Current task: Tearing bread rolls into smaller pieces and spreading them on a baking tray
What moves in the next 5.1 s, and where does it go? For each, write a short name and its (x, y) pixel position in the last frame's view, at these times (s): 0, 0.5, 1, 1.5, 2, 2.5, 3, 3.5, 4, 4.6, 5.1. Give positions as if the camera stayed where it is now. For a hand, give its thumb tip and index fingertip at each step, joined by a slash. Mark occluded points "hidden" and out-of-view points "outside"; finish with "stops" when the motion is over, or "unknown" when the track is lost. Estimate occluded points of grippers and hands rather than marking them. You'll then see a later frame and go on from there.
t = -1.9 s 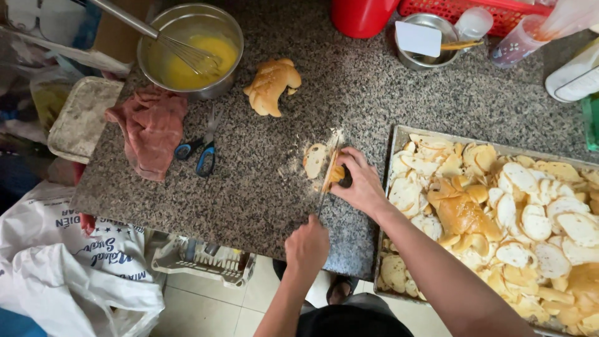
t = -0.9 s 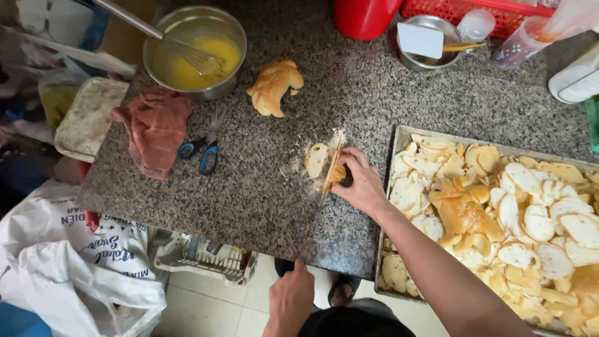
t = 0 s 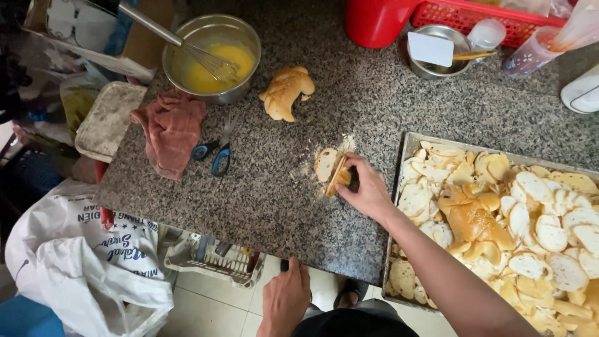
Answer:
long serrated knife: (310, 227) (313, 227) (312, 215) (319, 212) (313, 207) (309, 208) (311, 190) (309, 196) (317, 211) (322, 202) (323, 201)
left hand: (304, 268)/(298, 275) (303, 266)/(298, 279) (301, 255)/(298, 258) (311, 257)/(305, 260) (305, 249)/(301, 257) (304, 248)/(299, 252) (309, 226)/(303, 230) (299, 232)/(296, 240) (306, 258)/(299, 260) (313, 244)/(307, 244) (313, 245)/(308, 248)
right hand: (334, 190)/(343, 166) (333, 188)/(341, 162) (335, 188)/(343, 165) (333, 188)/(341, 164) (330, 174)/(335, 163) (330, 169)/(331, 165) (324, 172)/(327, 162) (338, 174)/(344, 156) (336, 184)/(343, 166) (336, 188)/(341, 167) (341, 188)/(345, 165)

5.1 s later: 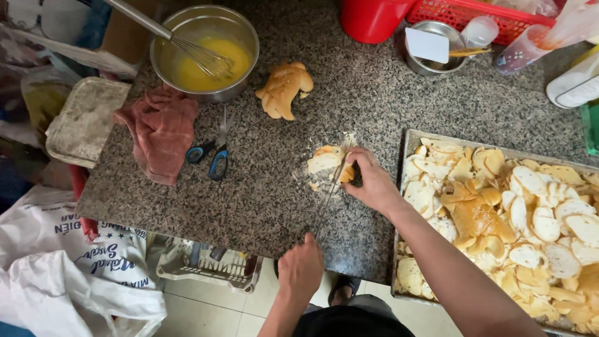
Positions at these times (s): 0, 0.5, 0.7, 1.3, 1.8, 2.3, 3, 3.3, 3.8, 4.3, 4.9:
left hand: (317, 246)/(312, 250) (317, 246)/(310, 247) (318, 234)/(313, 240) (314, 243)/(309, 249) (327, 233)/(320, 236) (316, 228)/(311, 237) (323, 238)/(317, 246) (324, 238)/(318, 245) (325, 240)/(323, 248) stops

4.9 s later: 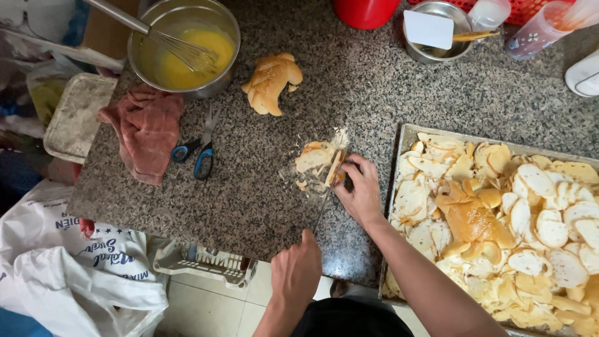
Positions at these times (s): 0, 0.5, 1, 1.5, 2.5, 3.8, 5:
long serrated knife: (324, 200) (325, 200) (326, 199) (329, 191) (328, 191) (324, 207) (320, 215)
left hand: (312, 243)/(309, 248) (311, 244)/(309, 246) (311, 245)/(310, 248) (320, 229)/(314, 233) (320, 229)/(315, 231) (312, 254)/(310, 254) (315, 267)/(308, 264)

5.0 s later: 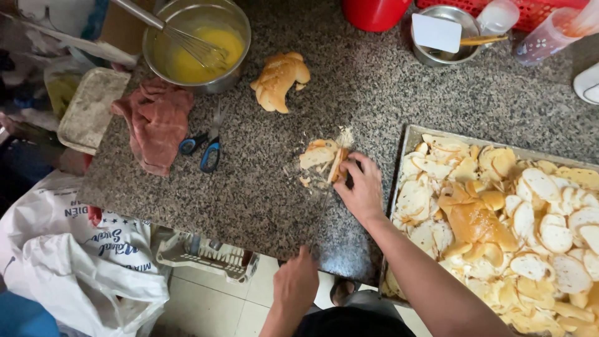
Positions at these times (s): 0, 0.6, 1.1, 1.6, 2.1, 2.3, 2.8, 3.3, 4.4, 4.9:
long serrated knife: (321, 213) (321, 206) (319, 198) (320, 192) (330, 192) (329, 192) (328, 191) (330, 193) stops
left hand: (314, 263)/(307, 260) (315, 249)/(310, 255) (312, 241)/(307, 243) (317, 235)/(310, 239) (318, 233)/(317, 237) (320, 231)/(316, 235) (316, 236)/(316, 238) (325, 239)/(315, 227) (318, 242)/(310, 235) (317, 241)/(310, 230)

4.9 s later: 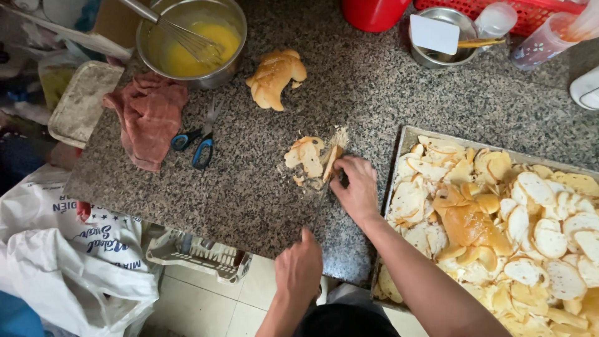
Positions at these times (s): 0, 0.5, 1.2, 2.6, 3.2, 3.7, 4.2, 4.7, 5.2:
left hand: (310, 243)/(303, 231) (315, 238)/(310, 238) (313, 246)/(308, 239) (313, 254)/(305, 255) (314, 257)/(304, 258) (307, 255)/(302, 257) (313, 235)/(309, 243) (316, 239)/(311, 241) (315, 242)/(310, 247)

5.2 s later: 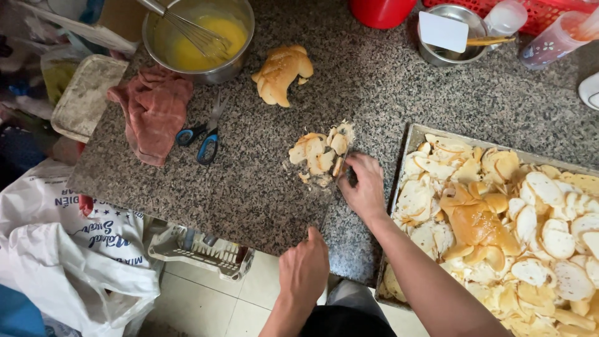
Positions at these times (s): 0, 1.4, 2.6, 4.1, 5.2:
left hand: (320, 239)/(315, 244) (318, 240)/(313, 244) (320, 241)/(311, 237) (312, 252)/(309, 255) (320, 235)/(312, 231)

